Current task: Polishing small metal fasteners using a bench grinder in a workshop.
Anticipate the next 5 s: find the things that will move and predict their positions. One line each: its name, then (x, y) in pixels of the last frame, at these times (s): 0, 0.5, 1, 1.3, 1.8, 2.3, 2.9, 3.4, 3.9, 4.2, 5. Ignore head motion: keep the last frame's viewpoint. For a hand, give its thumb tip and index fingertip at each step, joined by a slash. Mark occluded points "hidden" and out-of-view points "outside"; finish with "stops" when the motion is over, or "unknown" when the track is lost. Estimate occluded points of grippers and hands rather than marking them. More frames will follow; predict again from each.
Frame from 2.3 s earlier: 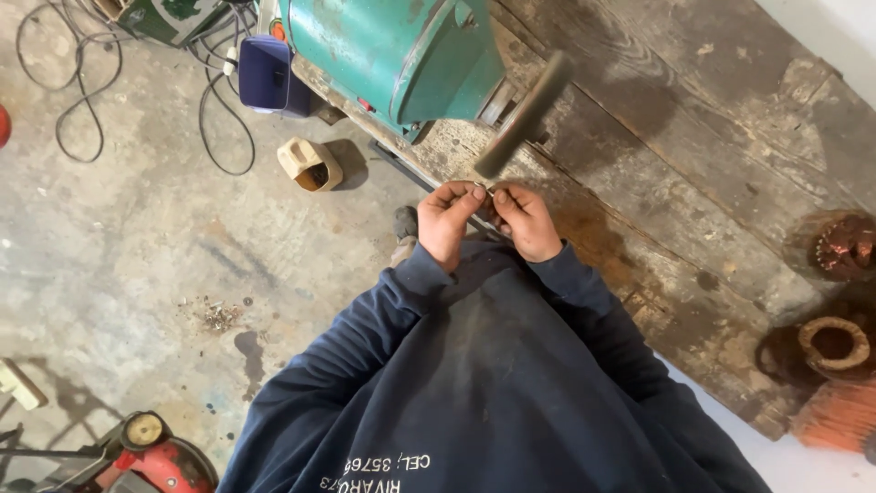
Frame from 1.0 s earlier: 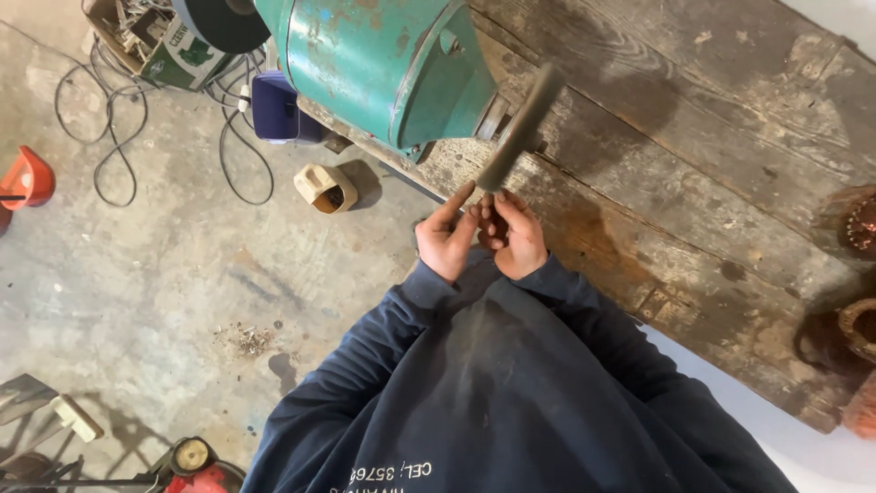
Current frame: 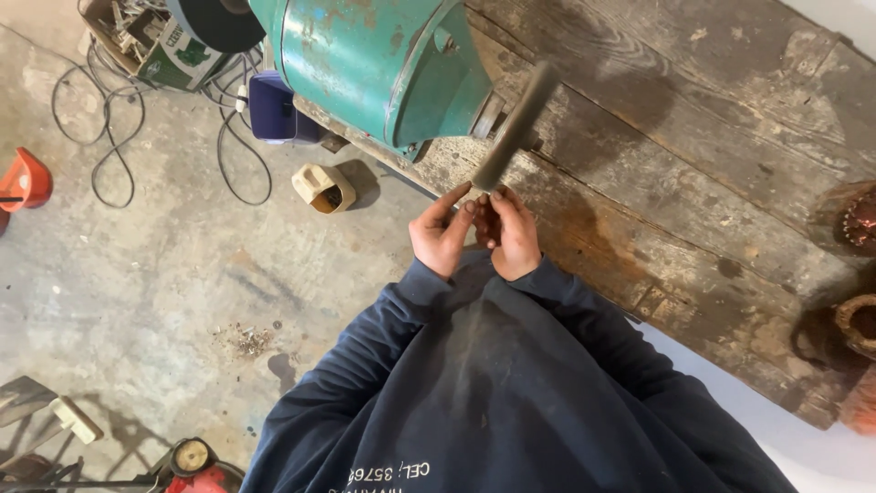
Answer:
small metal screw: (478, 196) (476, 195) (475, 196) (475, 196) (472, 195) (474, 201) (480, 196) (482, 195) (480, 200) (415, 209) (333, 220)
left hand: (470, 207)/(467, 186) (467, 206)/(466, 185) (468, 208)/(468, 185) (466, 207)/(467, 187) (463, 203)/(462, 191) (462, 201)/(461, 195) (470, 204)/(466, 183) (473, 205)/(468, 182) (468, 208)/(468, 198) (434, 261)/(433, 259) (332, 225)/(334, 232)
right hand: (498, 194)/(488, 200) (501, 191)/(491, 203) (500, 190)/(492, 206) (499, 190)/(493, 207) (493, 190)/(487, 209) (490, 206)/(485, 205) (498, 190)/(495, 197) (504, 186)/(494, 199) (500, 195)/(497, 209) (457, 240)/(457, 252) (464, 335)/(470, 340)

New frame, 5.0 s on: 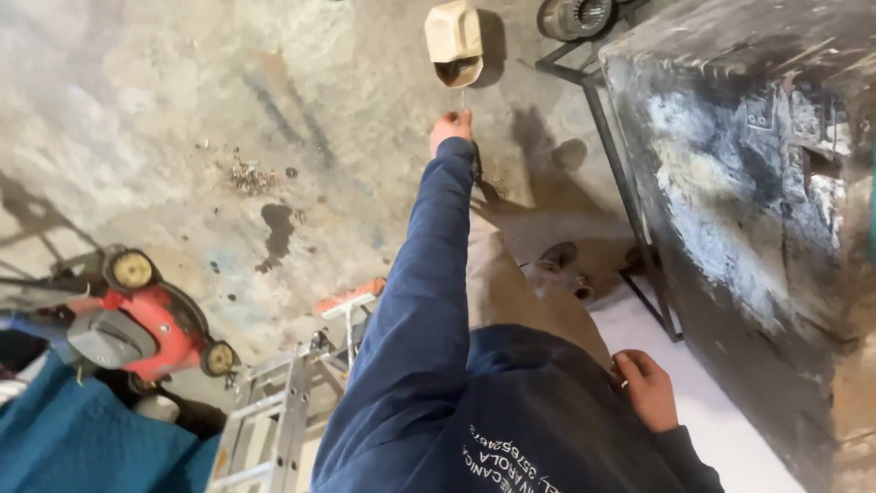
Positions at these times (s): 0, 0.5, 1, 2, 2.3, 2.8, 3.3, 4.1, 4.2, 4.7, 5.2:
small metal screw: hidden hidden hidden hidden hidden hidden (490, 424) (721, 409) (730, 383) (769, 308) (768, 298)
left hand: (464, 109)/(452, 114) (519, 230)/(527, 223) (424, 260)/(433, 257) (459, 283)/(467, 280) (468, 301)/(477, 300) (435, 308)/(432, 303) (483, 437)/(487, 435) (722, 434)/(741, 435) (733, 404)/(753, 402) (775, 329)/(774, 307) (781, 321)/(772, 297)
right hand: (621, 356)/(613, 358) (604, 337)/(601, 335) (528, 246)/(534, 247) (475, 194)/(479, 196) (447, 128)/(454, 126) (461, 280)/(459, 275) (497, 418)/(498, 407) (712, 392)/(698, 374) (720, 368)/(702, 358) (756, 301)/(753, 301) (759, 293)/(755, 293)

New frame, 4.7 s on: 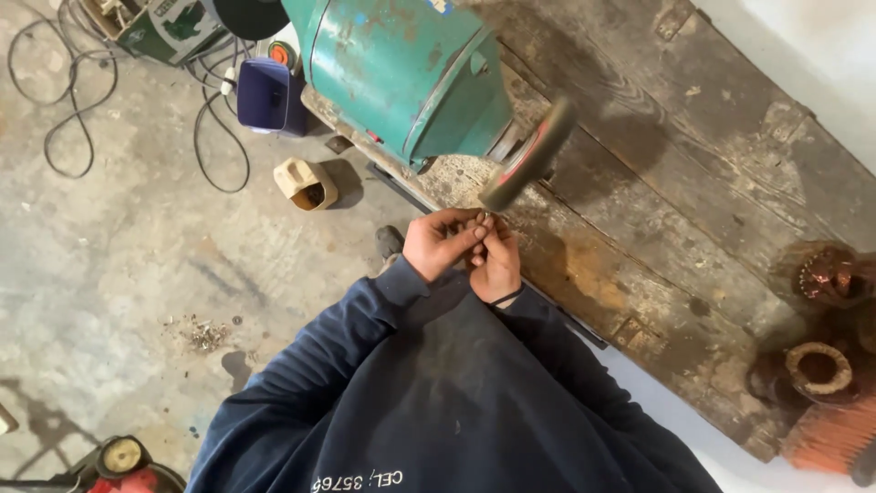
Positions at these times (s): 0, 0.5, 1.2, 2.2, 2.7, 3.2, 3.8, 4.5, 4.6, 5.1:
small metal bolt: hidden hidden hidden hidden hidden hidden (378, 263) (488, 249) (489, 246) (488, 223)
left hand: (478, 229)/(481, 215) (483, 221)/(481, 208) (468, 226)/(475, 218) (331, 257)/(333, 258) (335, 212)/(333, 213) (315, 230)/(321, 210) (372, 268)/(386, 226) (478, 249)/(478, 240) (478, 246)/(479, 238) (476, 238)/(479, 216)
right hand: (488, 221)/(484, 222) (491, 215)/(485, 216) (479, 224)/(488, 218) (499, 208)/(501, 208) unknown

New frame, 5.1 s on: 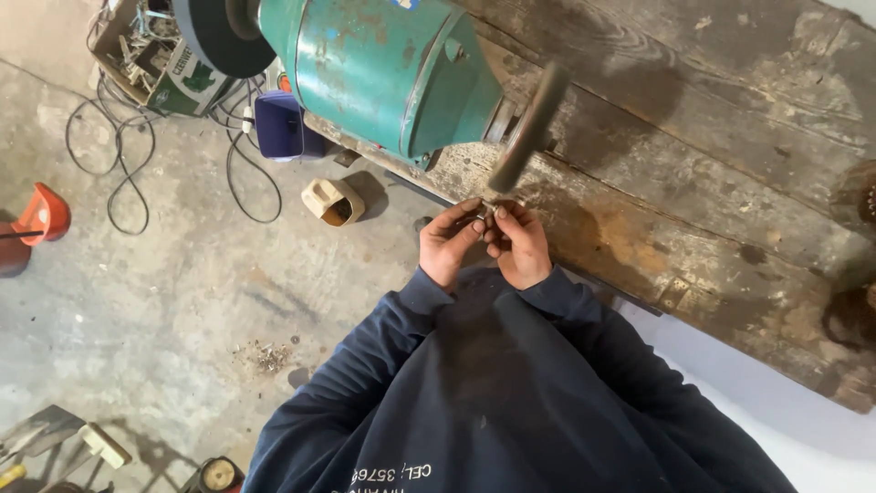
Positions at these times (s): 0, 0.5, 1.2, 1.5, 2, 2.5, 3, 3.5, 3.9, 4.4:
left hand: (479, 226)/(478, 201) (482, 227)/(479, 196) (481, 224)/(482, 197) (480, 223)/(482, 196) (481, 222)/(483, 194) (469, 208)/(476, 197) (469, 214)/(473, 205) (478, 223)/(474, 196) stops
right hand: (503, 210)/(495, 210) (507, 204)/(501, 206) (508, 201)/(499, 203) (508, 200)/(498, 206) (509, 197)/(498, 208) (504, 203)/(495, 218) (494, 212)/(481, 211) (506, 201)/(497, 202) (507, 194)/(497, 205) (503, 192)/(495, 208)

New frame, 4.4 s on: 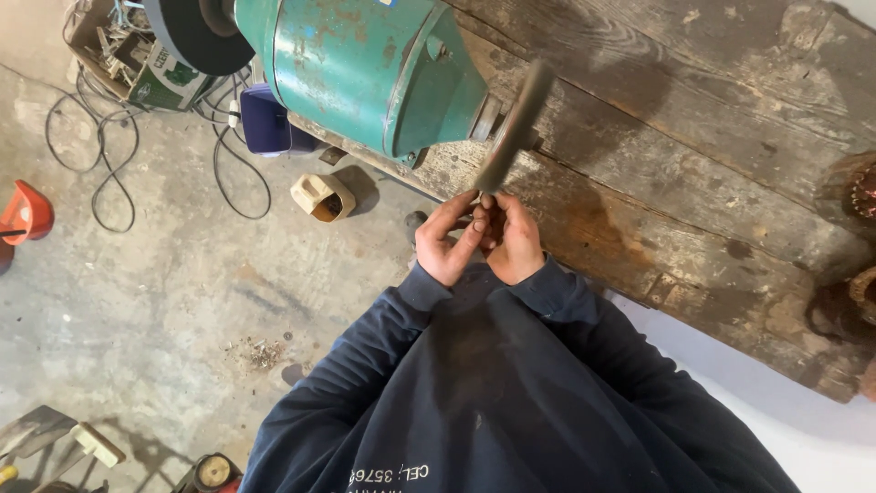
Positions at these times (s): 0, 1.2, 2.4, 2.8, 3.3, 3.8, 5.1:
left hand: (478, 223)/(472, 191) (471, 212)/(471, 190) (472, 206)/(473, 196) (479, 210)/(480, 192) (471, 208)/(479, 198) (474, 203)/(488, 197) (478, 215)/(484, 210)
right hand: (501, 190)/(493, 207) (502, 193)/(488, 204) (492, 207)/(484, 205) (508, 193)/(496, 203) (499, 206)/(486, 211) (486, 210)/(477, 222) (488, 215)/(488, 202)

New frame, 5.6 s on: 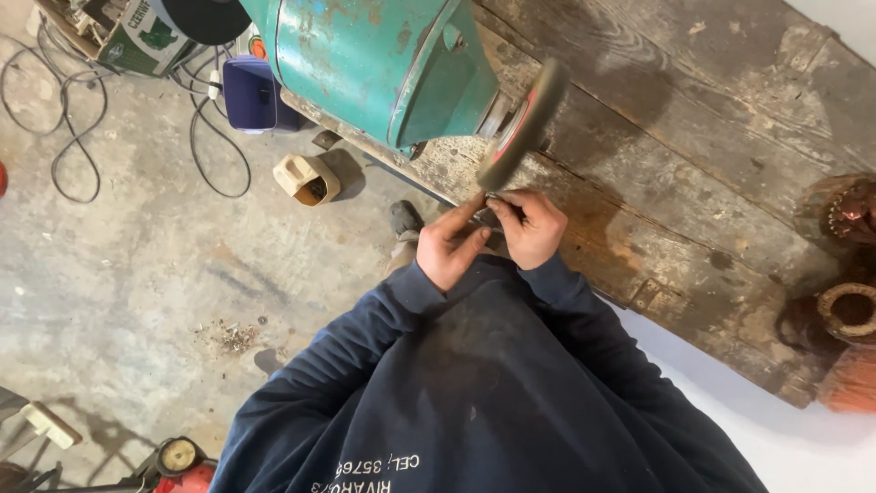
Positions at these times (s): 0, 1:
right hand: (494, 200)/(503, 191) (508, 189)/(493, 204)

